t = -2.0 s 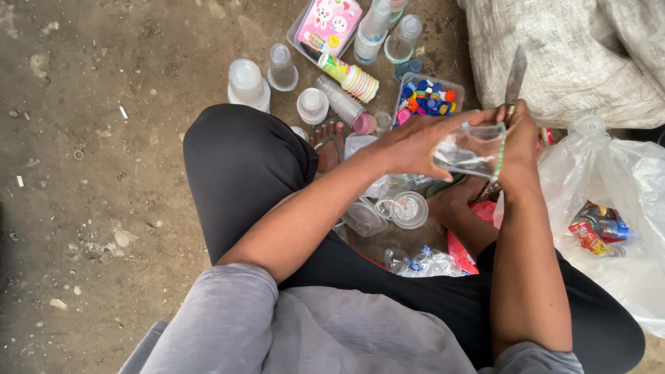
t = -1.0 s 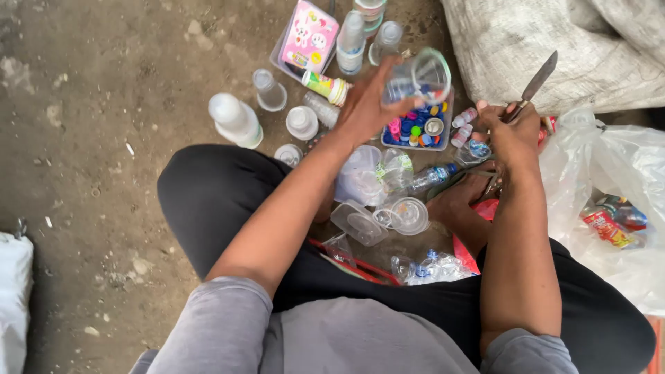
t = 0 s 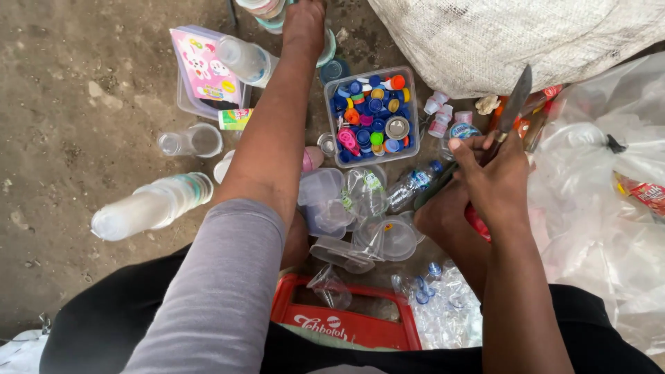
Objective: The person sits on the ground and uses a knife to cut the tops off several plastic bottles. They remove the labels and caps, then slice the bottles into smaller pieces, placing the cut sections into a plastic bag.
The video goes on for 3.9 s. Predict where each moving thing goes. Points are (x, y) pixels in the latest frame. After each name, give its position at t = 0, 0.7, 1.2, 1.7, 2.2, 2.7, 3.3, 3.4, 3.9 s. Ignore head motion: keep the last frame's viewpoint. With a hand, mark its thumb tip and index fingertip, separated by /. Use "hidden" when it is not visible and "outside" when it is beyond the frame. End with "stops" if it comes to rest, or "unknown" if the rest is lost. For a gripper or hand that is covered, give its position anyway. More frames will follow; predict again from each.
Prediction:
knife: (509, 114) (452, 152) (399, 182) (470, 173) (477, 270) (462, 237) (437, 235) (440, 230) (450, 268)
clear cup with green printed logo: (366, 192) (366, 192) (366, 192) (410, 191) (402, 261) (387, 246) (387, 246) (387, 245) (371, 254)
right hand: (456, 141)/(485, 148) (431, 175)/(449, 170) (386, 217)/(399, 200) (413, 206)/(451, 198) (396, 311)/(457, 285) (404, 275)/(448, 273) (385, 293)/(406, 247) (385, 288)/(414, 248) (363, 292)/(426, 291)

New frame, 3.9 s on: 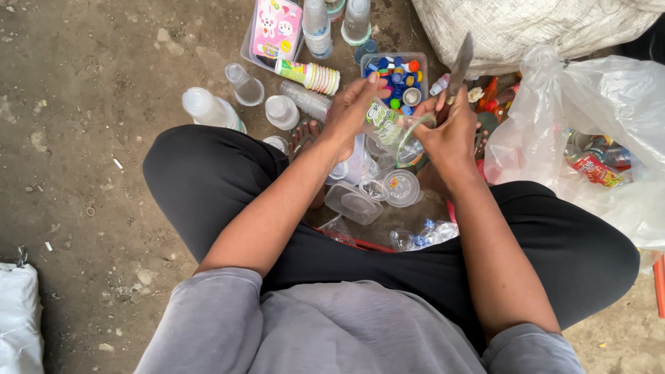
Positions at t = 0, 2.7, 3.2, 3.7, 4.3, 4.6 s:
knife: (457, 77) hidden hidden (420, 102) (424, 87) (423, 86)
plain clear plastic cup: (374, 183) (374, 183) (375, 168) (383, 99) (370, 91) (371, 95)
right hand: (399, 117)/(441, 105) (448, 104)/(475, 97) (461, 97)/(476, 99) (399, 141)/(429, 97) (389, 113)/(413, 97) (394, 110)/(416, 101)

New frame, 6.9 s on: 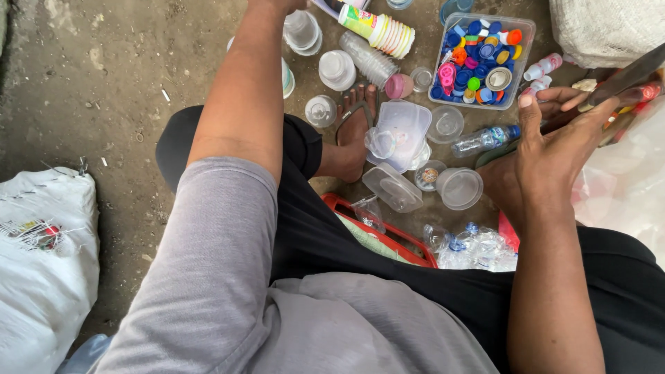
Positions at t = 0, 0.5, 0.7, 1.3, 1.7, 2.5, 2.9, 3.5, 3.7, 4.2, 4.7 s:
knife: (618, 83) (618, 73) (617, 82) (593, 128) (610, 126) (546, 113) (495, 103) (494, 105) (508, 112) outside (601, 104)
clear water bottle with blue top: (484, 140) (484, 140) (484, 140) (484, 140) (487, 134) (506, 73) (482, 29) (480, 41) (489, 49) (515, 110) (501, 107)
blue bottle label: (496, 136) (496, 136) (496, 136) (496, 136) (500, 130) (533, 59) (501, 16) (491, 30) (499, 40) (532, 112) (525, 103)
right hand: (527, 97)/(576, 91) (527, 99)/(574, 88) (535, 110)/(579, 101) (548, 150)/(584, 147) (568, 144)/(602, 148) (588, 118)/(577, 125) (495, 131)/(499, 132) (490, 129)/(493, 137) (497, 126)/(496, 134) outside/(648, 103) (525, 114)/(553, 103)

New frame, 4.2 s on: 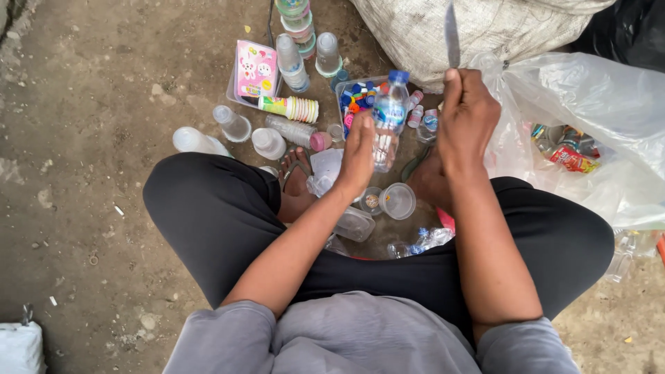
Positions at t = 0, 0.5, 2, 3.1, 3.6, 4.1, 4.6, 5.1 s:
knife: (453, 57) (424, 98) (528, 63) (425, 105) (424, 109) (423, 112) (423, 115) hidden
clear water bottle with blue top: (389, 122) (378, 122) (356, 99) (384, 105) (386, 113) (339, 105) (392, 112) (403, 127)
blue bottle label: (390, 115) (380, 110) (468, 122) hidden hidden hidden hidden hidden
left hand: (367, 120)/(381, 114) (362, 113)/(375, 112) (363, 114)/(365, 102) (371, 112)/(388, 101) (367, 107)/(381, 95) (321, 94)/(315, 82) (382, 111)/(390, 100) (401, 148)/(400, 118)
right hand: (446, 73)/(441, 87) (387, 118)/(401, 107) (494, 79)/(490, 86) (407, 112)/(416, 110) (435, 107)/(439, 113) (435, 107)/(449, 125) (407, 120)/(410, 116) (442, 101)/(447, 117)

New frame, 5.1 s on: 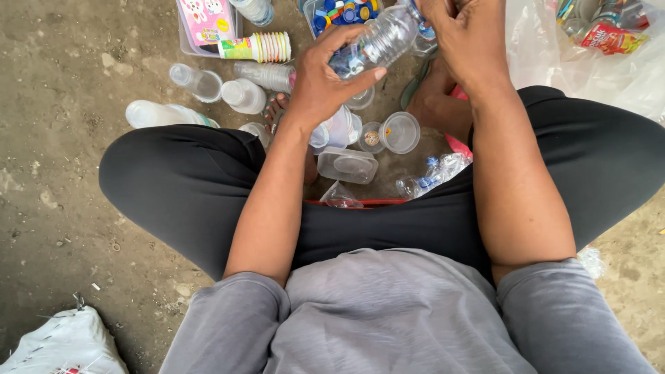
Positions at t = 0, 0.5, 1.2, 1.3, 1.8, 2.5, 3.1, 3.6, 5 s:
knife: hidden hidden hidden hidden hidden (581, 249) (615, 252) outside (641, 178)
clear water bottle with blue top: (376, 44) (310, 40) outside outside outside (556, 212) (602, 216) outside (581, 158)
blue bottle label: hidden hidden (331, 16) (332, 10) (314, 17) (308, 30) (569, 133) (639, 156) hidden
left hand: (379, 74)/(370, 32) (297, 36)/(313, 25) (326, 47)/outside (325, 23)/outside (316, 20)/(303, 3) (310, 28)/(297, 11) (553, 148)/(575, 128) (631, 162)/(651, 148) (570, 153)/(586, 132)
right hand: outside/(434, 15) (414, 3)/(414, 3) (337, 39)/(365, 5) (357, 13)/outside outside (553, 232)/(556, 246) (579, 247)/(587, 250) outside/(662, 193) (569, 166)/(600, 183)

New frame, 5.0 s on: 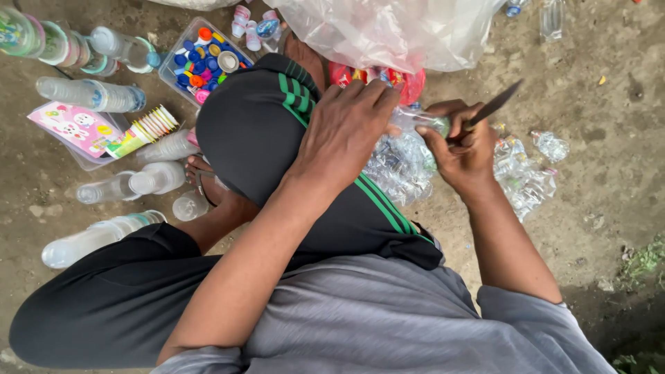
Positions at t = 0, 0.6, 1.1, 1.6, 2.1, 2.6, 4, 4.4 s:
knife: (485, 111) (538, 95) (543, 82) (534, 73) (563, 103) (508, 101) hidden outside
clear water bottle with blue top: (416, 123) (413, 115) (413, 128) (427, 149) (442, 132) (431, 118) hidden hidden
small cup with blue lid: (269, 30) (269, 30) hidden hidden hidden hidden (247, 42) (74, 38)
left hand: (399, 125)/(394, 104) (407, 146)/(384, 98) (401, 161)/(381, 127) (414, 187)/(418, 154) (423, 159)/(405, 138) (413, 175)/(377, 85) (108, 182)/(64, 165) (118, 196)/(71, 163)
right hand: (416, 130)/(452, 133) (442, 119)/(493, 118) (451, 130)/(503, 110) (451, 136)/(499, 110) (492, 120)/(529, 120) (468, 114)/(474, 119) (271, 34)/(275, 20) (154, 12)/outside

